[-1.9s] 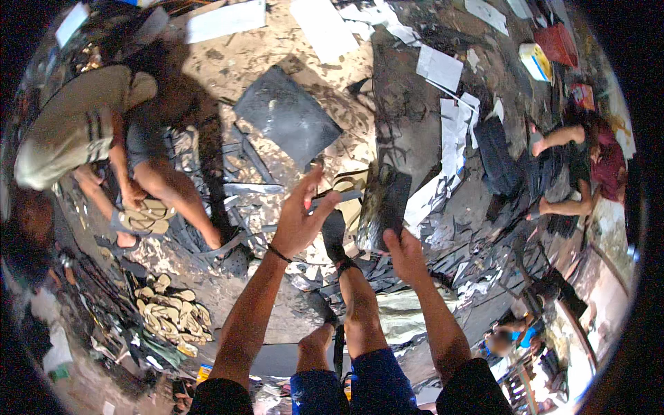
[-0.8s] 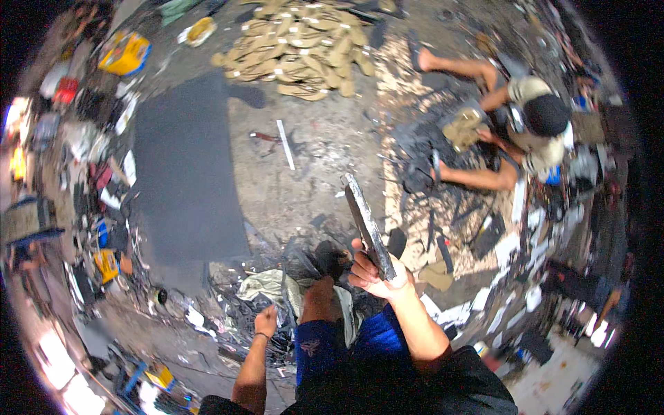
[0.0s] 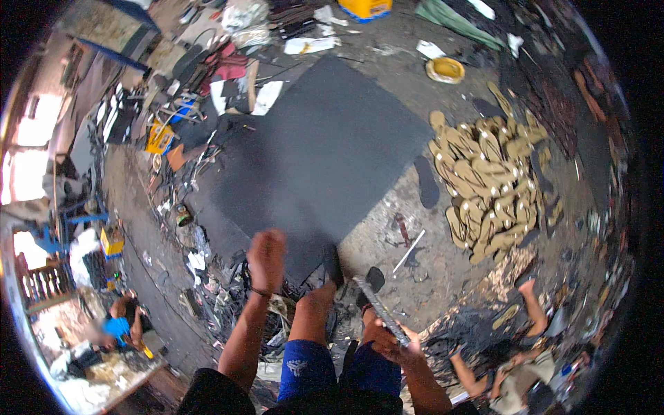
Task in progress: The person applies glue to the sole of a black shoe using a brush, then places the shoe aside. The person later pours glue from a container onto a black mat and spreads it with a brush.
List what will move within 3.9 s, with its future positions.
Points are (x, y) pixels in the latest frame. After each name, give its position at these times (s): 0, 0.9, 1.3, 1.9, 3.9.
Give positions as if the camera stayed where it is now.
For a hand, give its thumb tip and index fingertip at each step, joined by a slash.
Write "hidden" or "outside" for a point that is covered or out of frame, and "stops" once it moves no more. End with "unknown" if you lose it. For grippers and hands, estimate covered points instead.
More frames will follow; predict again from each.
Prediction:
flat black glue spreader: (382, 311) (398, 168) (386, 143) (342, 50) (359, 124)
large black rubber mat: (316, 166) (316, 166) (316, 166) (314, 129) (341, 140)
left hand: (284, 244)/(287, 240) (257, 131)/(255, 133) (262, 134)/(262, 126) (255, 114)/(258, 119) (248, 128)/(243, 129)
right hand: (397, 318)/(377, 319) (392, 157)/(390, 166) (376, 131)/(380, 139) (344, 54)/(359, 53) (290, 133)/(285, 129)

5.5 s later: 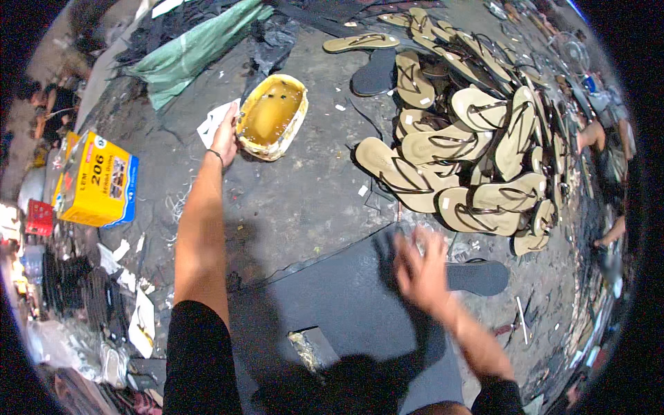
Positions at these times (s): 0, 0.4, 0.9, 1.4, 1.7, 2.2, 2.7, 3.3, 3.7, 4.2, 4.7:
flat black glue spreader: (313, 351) (313, 351) (313, 351) (309, 347) (372, 350) (438, 397) (437, 404) (428, 400) (418, 412) outside outside
yellow glue container: (271, 116) (279, 117) (289, 122) (290, 152) (260, 270) outside outside outside outside outside outside
left hand: (235, 107)/(248, 116) (247, 113)/(256, 119) (264, 116)/(272, 120) (260, 165)/(274, 150) (220, 253)/(240, 228) (258, 355)/(276, 310) (289, 400)/(311, 342) (288, 397)/(310, 344) (273, 388)/(301, 354) (262, 408)/(291, 368) (251, 406)/(277, 364)
right hand: (403, 256)/(399, 227) (365, 344)/(374, 324) (417, 314)/(423, 290) (315, 364)/(330, 340) (376, 358)/(374, 343) (440, 408)/(453, 384) (438, 408)/(446, 390) (426, 401)/(435, 387) (411, 409)/(429, 407) outside outside

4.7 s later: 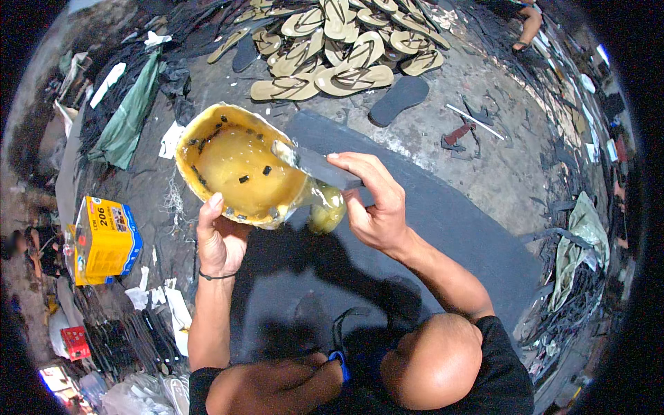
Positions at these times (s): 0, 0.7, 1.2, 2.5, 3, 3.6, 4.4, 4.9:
flat black glue spreader: (320, 168) (356, 212) (457, 260) (338, 185) (403, 210) (492, 214) (362, 161) (308, 111)
yellow glue container: (242, 166) (126, 68) (421, 30) (469, 130) stops
left hand: (212, 198)/(226, 173) (43, 123)/(78, 91) (347, 14)/(364, 21) (312, 301)/(316, 295) (172, 256)/(162, 239) (228, 260)/(215, 245) (233, 265)/(219, 251) (237, 268)/(222, 252)
right hand: (352, 189)/(336, 161) (383, 219)/(365, 204) (466, 280)/(465, 262) (365, 188)/(349, 179) (422, 211)/(403, 210) (496, 214)/(503, 207) (367, 155)/(374, 158) (312, 116)/(321, 115)

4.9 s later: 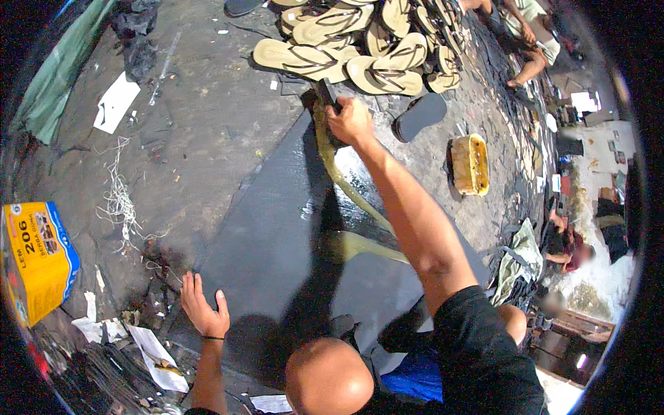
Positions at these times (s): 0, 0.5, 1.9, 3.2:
flat black glue spreader: (327, 101) (315, 163) (395, 169) (256, 162)
left hand: (217, 292)/(196, 274) (214, 295)/(194, 278) (214, 298)/(193, 282) (202, 298)/(195, 302)
right hand: (330, 108)/(338, 107) (341, 160)/(321, 156) (394, 175)/(394, 173) (274, 177)/(270, 169)

